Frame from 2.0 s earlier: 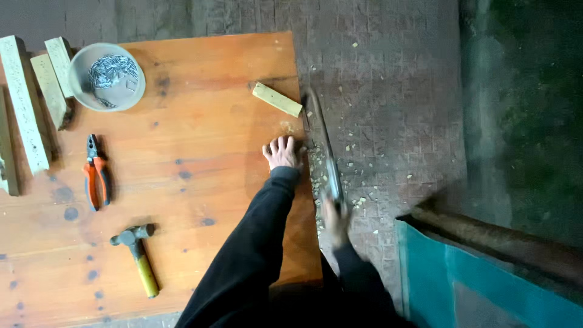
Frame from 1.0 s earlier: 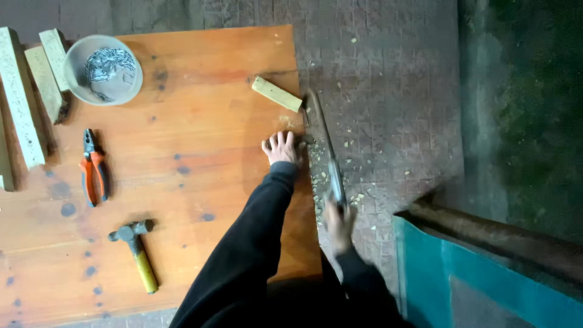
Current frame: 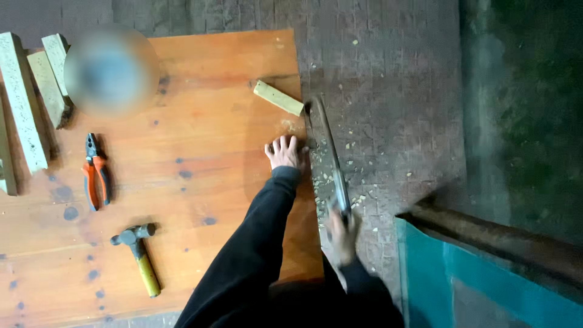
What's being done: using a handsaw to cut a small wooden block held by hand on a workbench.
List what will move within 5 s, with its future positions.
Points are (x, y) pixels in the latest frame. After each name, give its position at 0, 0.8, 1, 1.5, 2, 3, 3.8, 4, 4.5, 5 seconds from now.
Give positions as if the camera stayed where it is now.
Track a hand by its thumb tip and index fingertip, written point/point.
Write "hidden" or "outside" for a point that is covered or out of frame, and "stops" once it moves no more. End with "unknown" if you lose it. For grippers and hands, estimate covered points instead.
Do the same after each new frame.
metal hacksaw with gray handle: (337, 169) (338, 166) (331, 164) (333, 161) (334, 166) (353, 172) (356, 184) (359, 182) (353, 167) (363, 160)
left hand: (306, 150)/(294, 143) (301, 144)/(288, 137) (304, 147)/(292, 139) (302, 147)/(291, 138) (303, 151)/(292, 137) (287, 169)/(284, 154) (292, 194)/(292, 188) (293, 191)/(293, 187) (292, 181)/(292, 178) (285, 153)/(281, 137)
right hand: (330, 210)/(329, 217) (333, 200)/(332, 223) (323, 205)/(323, 223) (324, 199)/(325, 212) (325, 202)/(325, 218) (359, 205)/(360, 206) (352, 205)/(352, 215) (356, 205)/(356, 216) (352, 191)/(349, 201) (363, 186)/(367, 209)

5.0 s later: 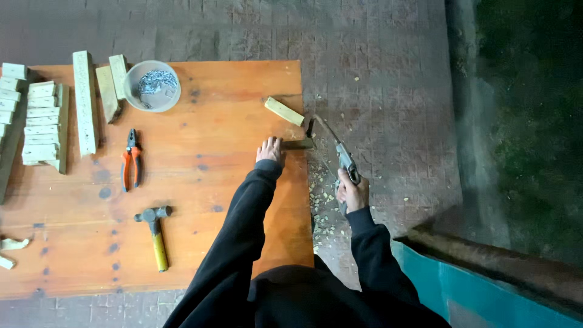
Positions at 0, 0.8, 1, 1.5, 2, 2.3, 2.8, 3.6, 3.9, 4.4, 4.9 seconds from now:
metal hacksaw with gray handle: (340, 149) (341, 150) (336, 147) (326, 143) (324, 148) (325, 154) (330, 151) (326, 149) stops
left hand: (284, 154)/(281, 141) (287, 155)/(283, 145) (287, 147)/(285, 143) (294, 139)/(288, 141) stops
right hand: (339, 170)/(342, 188) (339, 174)/(344, 197) (334, 173)/(338, 197) (324, 173)/(327, 193) (318, 178)/(319, 199) (320, 187)/(320, 202) (323, 186)/(323, 202) (321, 183)/(319, 196) stops

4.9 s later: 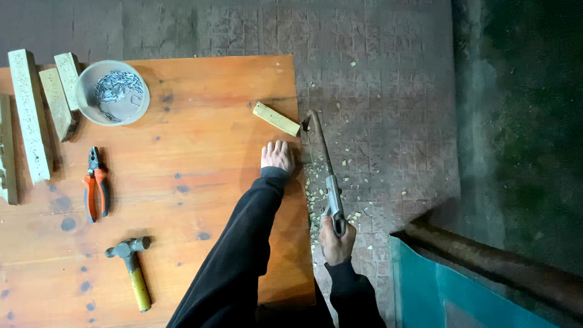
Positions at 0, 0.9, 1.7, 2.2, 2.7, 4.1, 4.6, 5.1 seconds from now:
metal hacksaw with gray handle: (331, 177) (331, 174) (329, 172) (320, 149) (321, 160) (328, 140) (331, 169) (330, 184)
right hand: (322, 218)/(323, 235) (324, 216)/(323, 229) (322, 214)/(323, 233) (315, 180)/(314, 192) (313, 195)/(314, 208) (321, 165)/(322, 178) (327, 204)/(329, 225) (325, 223)/(328, 243)

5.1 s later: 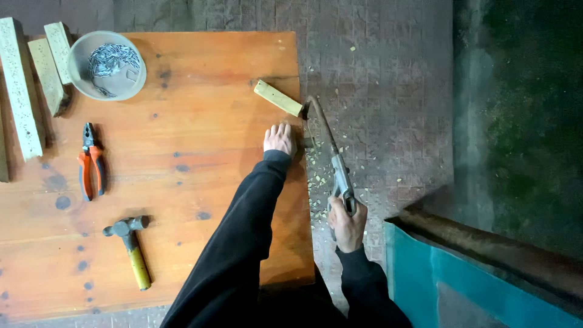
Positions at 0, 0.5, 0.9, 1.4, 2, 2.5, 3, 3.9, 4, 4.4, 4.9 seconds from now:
metal hacksaw with gray handle: (336, 158) (341, 161) (340, 162) (336, 162) (321, 111) (333, 151) (325, 119) (328, 120) (322, 113) (329, 134) (341, 141)
right hand: (330, 197)/(334, 216) (334, 202)/(337, 222) (334, 205)/(337, 223) (330, 205)/(331, 221) (315, 137)/(315, 143) (330, 193)/(331, 208) (317, 149)/(319, 155) (324, 147)/(326, 160) (317, 136)/(318, 145) (322, 167)/(323, 182) (332, 172)/(339, 194)

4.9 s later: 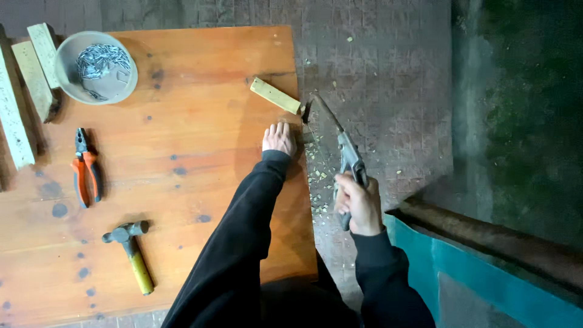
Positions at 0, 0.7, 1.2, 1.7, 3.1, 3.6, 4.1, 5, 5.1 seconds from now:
metal hacksaw with gray handle: (344, 142) (328, 123) (328, 118) (326, 132) (333, 137) (325, 127) (328, 120) (347, 135) (343, 140)
right hand: (335, 174)/(344, 198) (322, 144)/(329, 161) (322, 146)/(322, 161) (319, 163)/(322, 180) (323, 168)/(327, 187) (317, 158)/(321, 173) (314, 146)/(315, 163) (344, 169)/(349, 190) (337, 176)/(344, 197)

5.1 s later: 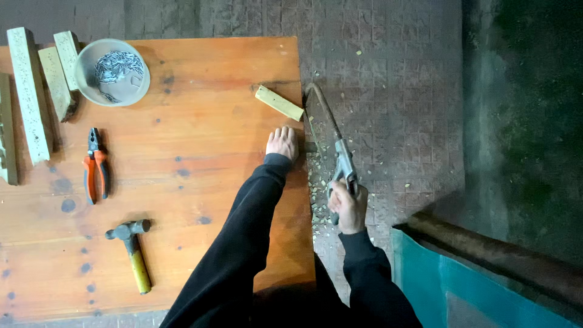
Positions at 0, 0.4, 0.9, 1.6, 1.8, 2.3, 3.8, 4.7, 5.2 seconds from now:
metal hacksaw with gray handle: (340, 144) (337, 155) (342, 165) (343, 161) (333, 127) (340, 167) (326, 125) (323, 117) (341, 156)
right hand: (334, 180)/(339, 201) (328, 194)/(334, 215) (331, 204)/(336, 229) (331, 198)/(334, 217) (321, 155)/(322, 170) (329, 208)/(331, 231) (317, 152)/(319, 164) (314, 137)/(316, 152) (331, 190)/(337, 210)

